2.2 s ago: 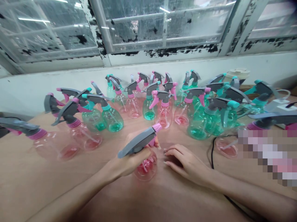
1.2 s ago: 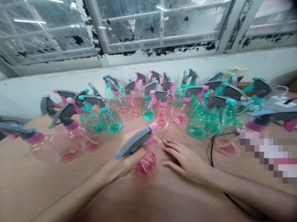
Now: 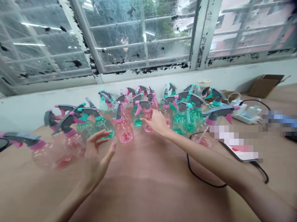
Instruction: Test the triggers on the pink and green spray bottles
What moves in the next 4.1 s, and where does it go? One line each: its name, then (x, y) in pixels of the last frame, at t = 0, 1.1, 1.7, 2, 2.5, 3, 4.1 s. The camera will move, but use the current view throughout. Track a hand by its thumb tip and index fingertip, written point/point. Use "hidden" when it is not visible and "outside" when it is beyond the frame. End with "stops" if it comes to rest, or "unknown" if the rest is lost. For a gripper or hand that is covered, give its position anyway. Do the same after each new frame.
pink spray bottle with grey head: (148, 118) (175, 158) (172, 146) (174, 139) (170, 137) (165, 135) (165, 135)
left hand: (116, 143)/(106, 131) (168, 179)/(173, 149) (161, 165)/(160, 145) (153, 156)/(154, 143) (152, 154)/(151, 144) stops
right hand: (143, 118)/(151, 110) (164, 156)/(156, 136) (167, 140)/(156, 130) (167, 127)/(161, 122) (162, 124)/(162, 118) (156, 125)/(155, 124) (155, 126)/(162, 127)

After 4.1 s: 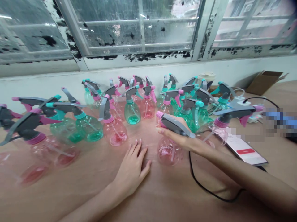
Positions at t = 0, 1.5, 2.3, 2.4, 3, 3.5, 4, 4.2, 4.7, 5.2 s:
pink spray bottle with grey head: (170, 143) (168, 147) (169, 147) (169, 147) (170, 151) (170, 151) (170, 152) (170, 152) (152, 131) (145, 121)
left hand: (149, 162)/(148, 148) (149, 162)/(147, 147) (149, 161)/(148, 147) (150, 161)/(148, 147) (150, 162)/(147, 147) (150, 162)/(147, 147) (150, 162)/(148, 147) (150, 162)/(148, 147) (151, 165)/(147, 149) (124, 178)/(129, 171)
right hand: (156, 131)/(165, 132) (153, 139)/(155, 130) (155, 138)/(155, 131) (155, 138)/(155, 131) (157, 140)/(157, 138) (159, 138)/(158, 138) (158, 142)/(155, 138) (159, 142)/(154, 137) (138, 117)/(144, 119) (131, 109)/(139, 99)

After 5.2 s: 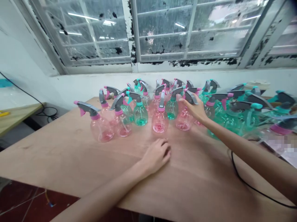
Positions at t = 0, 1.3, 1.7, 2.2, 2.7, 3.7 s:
pink spray bottle with grey head: (100, 125) (114, 145) (147, 146) (204, 147) (223, 144) (220, 140)
left hand: (169, 151)/(171, 148) (124, 150)/(112, 141) unknown
right hand: (180, 100)/(185, 94) (152, 133)/(152, 127) (173, 130)/(160, 128) (197, 138)/(193, 128) (218, 134)/(209, 125) (216, 138)/(208, 120)

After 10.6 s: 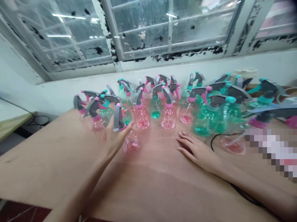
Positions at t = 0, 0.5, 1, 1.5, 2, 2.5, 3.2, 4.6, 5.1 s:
pink spray bottle with grey head: (128, 136) (120, 141) (122, 130) (122, 127) (121, 123) stops
pink spray bottle with grey head: (100, 125) (100, 125) (102, 126) (94, 167) (160, 154) (162, 151) (167, 139) (173, 136) (171, 136)
left hand: (132, 121)/(127, 112) (89, 135)/(93, 123) (108, 127)/(97, 119) (101, 174)/(88, 162) (169, 161)/(152, 140) (169, 141)/(167, 139) (173, 130)/(171, 130) (177, 125)/(184, 114) (179, 120)/(177, 123)
right hand: (180, 148)/(177, 139) (130, 168)/(136, 131) (115, 145)/(127, 121) (118, 145)/(129, 122) (182, 150)/(179, 142) (169, 164)/(160, 141) (174, 148)/(167, 131) (184, 148)/(178, 137) (184, 148)/(178, 137)

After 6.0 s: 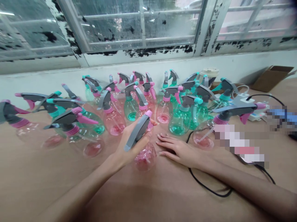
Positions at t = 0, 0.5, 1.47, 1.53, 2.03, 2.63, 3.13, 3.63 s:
pink spray bottle with grey head: (144, 149) (142, 149) (144, 152) (144, 151) (144, 150) (144, 152) (145, 152) (145, 158)
left hand: (152, 133)/(154, 123) (151, 133)/(150, 133) (151, 133)/(151, 134) (152, 133)/(152, 132) (151, 134)/(155, 123) (154, 134)/(153, 131) (154, 136)/(157, 127) (157, 138)/(155, 137)

